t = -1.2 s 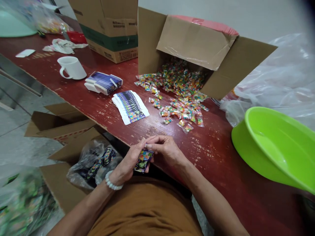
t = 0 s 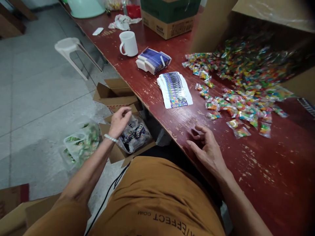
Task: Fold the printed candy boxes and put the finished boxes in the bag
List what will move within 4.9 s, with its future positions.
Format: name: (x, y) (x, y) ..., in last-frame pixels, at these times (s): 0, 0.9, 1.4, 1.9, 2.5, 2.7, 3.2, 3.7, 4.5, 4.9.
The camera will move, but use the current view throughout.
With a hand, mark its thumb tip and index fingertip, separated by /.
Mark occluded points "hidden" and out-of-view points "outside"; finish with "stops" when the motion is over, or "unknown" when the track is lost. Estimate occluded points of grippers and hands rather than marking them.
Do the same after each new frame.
printed candy box: (178, 100) (180, 99) (192, 149) (193, 139) (201, 140) (199, 148) (193, 146) (195, 142) stops
left hand: (133, 113)/(134, 110) (180, 102)/(175, 96) (200, 160)/(202, 164) (209, 151)/(201, 147) (202, 140)/(198, 125) (203, 139)/(199, 134) (200, 129)/(199, 135) (197, 122)/(205, 139) (202, 125)/(203, 142) (197, 124)/(201, 128)
right hand: (189, 141)/(196, 127) (193, 136)/(193, 129) (202, 135)/(197, 128) (203, 137)/(196, 135) (212, 132)/(208, 130) (208, 133)/(207, 137) (205, 135)/(200, 135) (204, 128)/(202, 131) (208, 129)/(202, 130) (210, 132)/(202, 138)

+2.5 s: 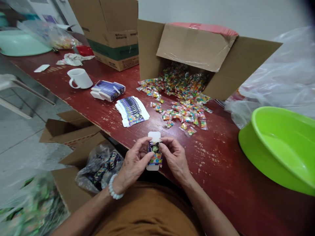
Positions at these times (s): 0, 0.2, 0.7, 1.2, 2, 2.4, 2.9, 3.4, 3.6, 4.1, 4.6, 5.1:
printed candy box: (155, 153) (155, 161) (151, 161) (152, 156) (151, 157) (152, 157) (151, 158) (150, 161) (150, 154) (144, 146) (150, 147) (159, 154)
small clear candy packet: (169, 124) (169, 124) (169, 124) (169, 124) (169, 124) (169, 124) (169, 124) (169, 124) (169, 125) (168, 127) (164, 138) hidden
left hand: (156, 153)/(152, 140) (156, 151)/(155, 148) (153, 144)/(158, 148) (148, 138)/(162, 150) (153, 140)/(160, 153) (151, 140)/(160, 140) (150, 140)/(158, 157) (151, 140)/(160, 147) (155, 144)/(155, 138) (150, 141)/(143, 132) (152, 151)/(149, 141) (165, 158)/(165, 146)
right hand: (161, 144)/(161, 142) (160, 145)/(162, 148) (158, 147)/(156, 149) (155, 142)/(156, 145) (156, 142)/(157, 144) (158, 144)/(156, 151) (154, 143)/(155, 147) (154, 150)/(151, 151) (166, 126)/(164, 128) (168, 125)/(170, 124) (163, 137)/(167, 134) (164, 144)/(161, 143)

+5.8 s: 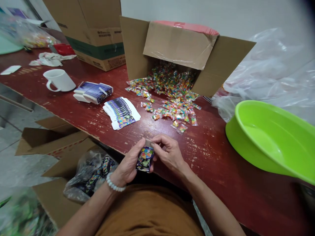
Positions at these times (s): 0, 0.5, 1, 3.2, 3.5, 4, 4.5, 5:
printed candy box: (145, 159) (145, 158) (125, 159) hidden hidden hidden hidden hidden
printed candy box: (126, 120) (126, 120) (126, 120) (141, 155) (149, 149) (146, 162) (143, 161) (145, 157)
left hand: (147, 139)/(154, 148) (143, 136)/(158, 143) (123, 144)/(133, 141) (156, 162)/(153, 160) (153, 155)/(149, 147) (147, 149)/(147, 150) (145, 140)/(152, 150) (143, 140)/(155, 153)

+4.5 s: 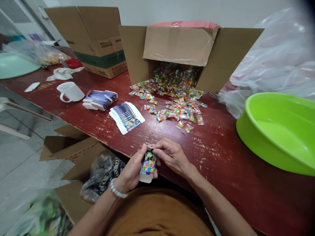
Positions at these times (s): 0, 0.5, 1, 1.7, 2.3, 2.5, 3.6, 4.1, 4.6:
printed candy box: (148, 165) (150, 160) (150, 149) (146, 152) (155, 157) (153, 158) (148, 160) (103, 163) hidden
small clear candy packet: (188, 128) (188, 128) (187, 128) (164, 140) hidden hidden hidden hidden hidden
left hand: (149, 143)/(157, 152) (147, 143)/(160, 155) (156, 146)/(153, 139) (148, 154)/(146, 141) (161, 158)/(160, 147) (155, 144)/(161, 146) (152, 145)/(160, 142) (101, 157)/(111, 151) (91, 171)/(87, 170)
right hand: (156, 149)/(153, 152) (153, 147)/(154, 149) (179, 129)/(181, 125) (163, 142)/(168, 134) (163, 146)/(159, 147) (163, 145)/(161, 137) (155, 153)/(154, 154) (151, 160)/(154, 146) (158, 157)/(160, 148)

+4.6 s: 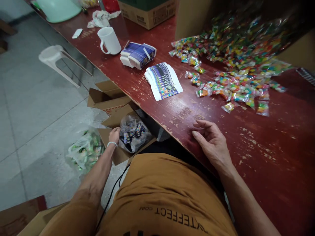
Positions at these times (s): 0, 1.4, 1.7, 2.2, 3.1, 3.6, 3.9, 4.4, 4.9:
printed candy box: (168, 91) (182, 116) (181, 143) (182, 135) (186, 141) (182, 133) (182, 133) (184, 131) (180, 125)
left hand: (120, 124)/(117, 122) (181, 115)/(171, 112) (190, 152)/(198, 155) (201, 139)/(195, 140) (195, 128)/(189, 119) (189, 112)/(197, 120) (191, 115)/(195, 117) (191, 125)/(184, 120) (186, 121)/(178, 120)
right hand: (193, 132)/(196, 124) (200, 121)/(201, 113) (195, 130)/(191, 118) (195, 129)/(192, 129) (198, 126)/(197, 125) (193, 121)/(191, 122) (195, 123)/(193, 127) (220, 106)/(224, 100) (227, 105)/(226, 101)

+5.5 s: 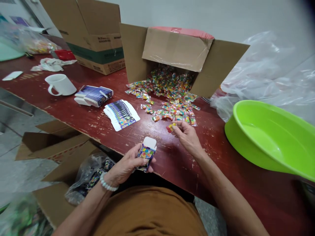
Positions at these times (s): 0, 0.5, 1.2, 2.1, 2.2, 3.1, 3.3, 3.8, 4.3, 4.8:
printed candy box: (146, 155) (148, 158) (147, 162) hidden hidden hidden hidden hidden hidden hidden
printed candy box: (126, 121) (126, 121) (126, 121) (126, 121) (126, 121) (125, 122) (125, 122) (143, 172) (142, 160) (150, 157)
left hand: (150, 162)/(152, 151) (152, 152)/(155, 152) (144, 140)/(160, 143) unknown
right hand: (172, 127)/(169, 125) (163, 136)/(160, 129) (152, 147)/(150, 150) (162, 149)/(164, 141) (161, 150)/(162, 143) (162, 149)/(160, 147) (161, 147)/(160, 144) (148, 152)/(145, 146) (150, 152)/(149, 153) (156, 146)/(155, 146)

